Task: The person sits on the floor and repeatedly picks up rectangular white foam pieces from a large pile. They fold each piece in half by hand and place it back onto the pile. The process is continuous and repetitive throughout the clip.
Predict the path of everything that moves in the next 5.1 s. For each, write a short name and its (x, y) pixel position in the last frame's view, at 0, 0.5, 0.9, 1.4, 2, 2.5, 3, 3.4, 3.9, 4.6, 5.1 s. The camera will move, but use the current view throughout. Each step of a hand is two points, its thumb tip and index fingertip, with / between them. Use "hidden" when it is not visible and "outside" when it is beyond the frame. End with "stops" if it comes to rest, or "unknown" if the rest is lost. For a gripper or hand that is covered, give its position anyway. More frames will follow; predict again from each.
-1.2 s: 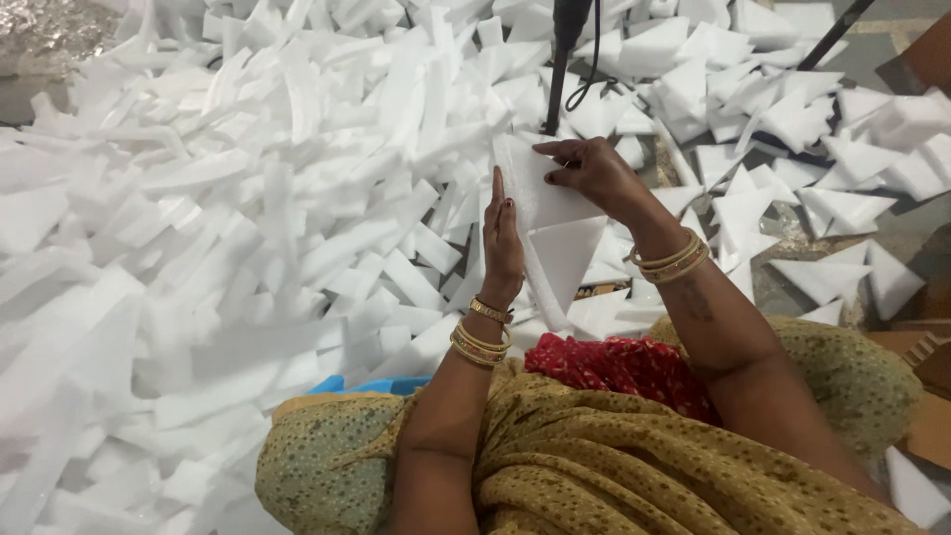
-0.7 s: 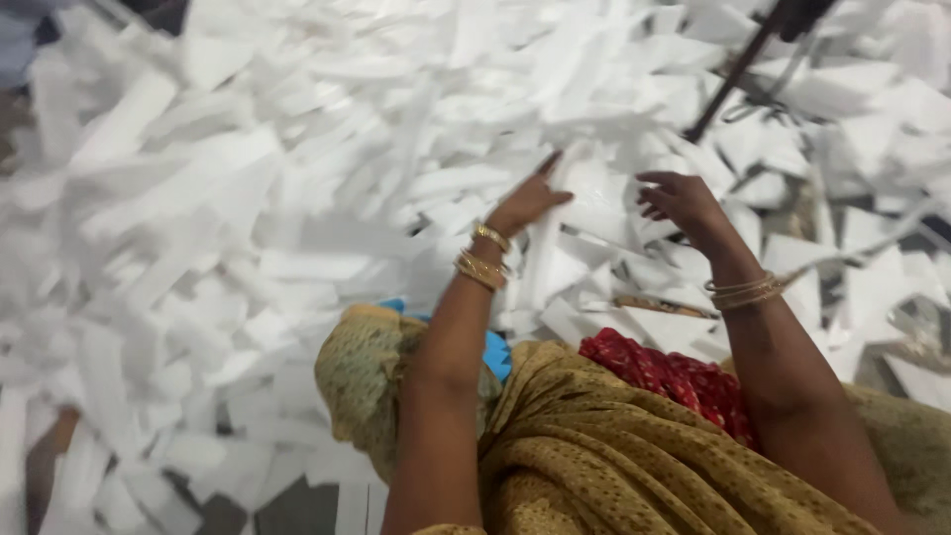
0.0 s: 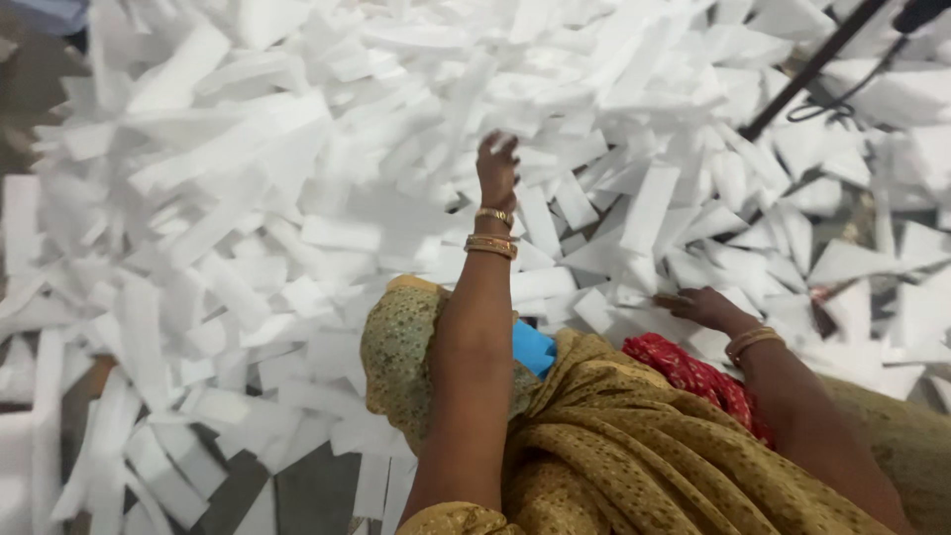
long white foam strip: (649, 208) (649, 208) (649, 208) (681, 186) (729, 175) (716, 188) (735, 212) (737, 215) (752, 202) (784, 177) (748, 214)
white foam triangle: hidden hidden hidden (747, 268) (739, 223) (759, 202) (769, 212) (774, 210) (782, 196) (818, 169) (786, 202)
left hand: (513, 140)/(498, 129) (555, 300)/(557, 266) (624, 245)/(609, 209) (653, 253)/(648, 210) (710, 200)/(705, 193) (706, 190)/(703, 157) (725, 207)/(740, 156) (726, 213)/(741, 159) (744, 169)/(756, 142) (770, 145)/(782, 110) (738, 190)/(747, 152)
right hand: (661, 314)/(659, 296) (678, 333)/(670, 300) (703, 271)/(730, 255) (798, 243)/(799, 248) (788, 206)/(810, 193) (771, 203)/(795, 165) (783, 205)/(794, 168) (784, 204)/(796, 166) (798, 181)/(799, 149) (837, 148)/(839, 115) (796, 185)/(802, 148)

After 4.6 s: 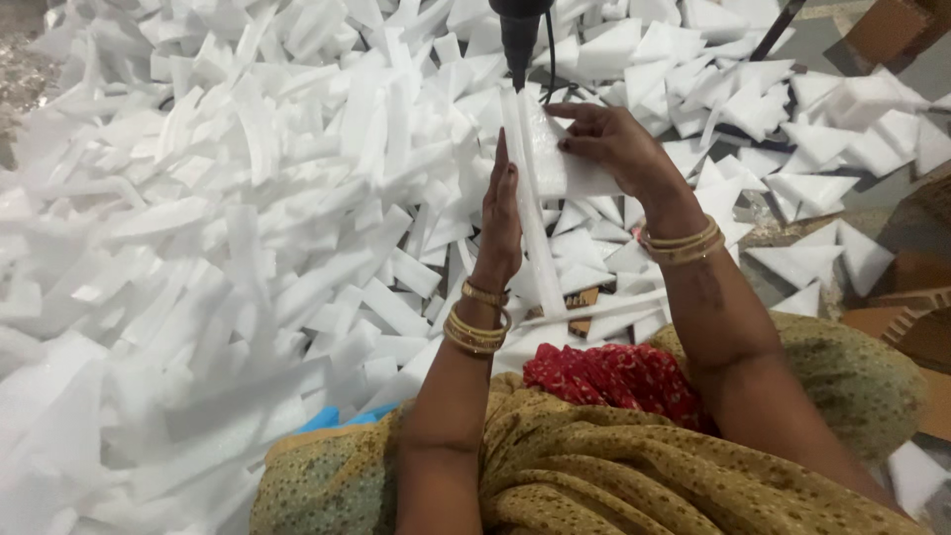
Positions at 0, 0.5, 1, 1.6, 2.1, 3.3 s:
long white foam strip: (530, 205) (527, 242) (480, 233) (426, 246) (431, 254) (442, 247)
white foam triangle: (562, 163) (556, 203) (513, 247) (473, 250) (473, 282) (483, 261)
white foam triangle: hidden hidden hidden (518, 269) (515, 275) (488, 201)
left hand: (511, 169)/(504, 131) (514, 212)/(503, 174) (464, 223)/(451, 197) (410, 221)/(399, 206) (427, 232)/(417, 217) (430, 223)/(414, 205)
right hand: (563, 142)/(549, 113) (554, 187)/(539, 153) (523, 228)/(517, 216) (529, 235)/(522, 217) (526, 280)/(522, 264) (522, 197)/(520, 173)

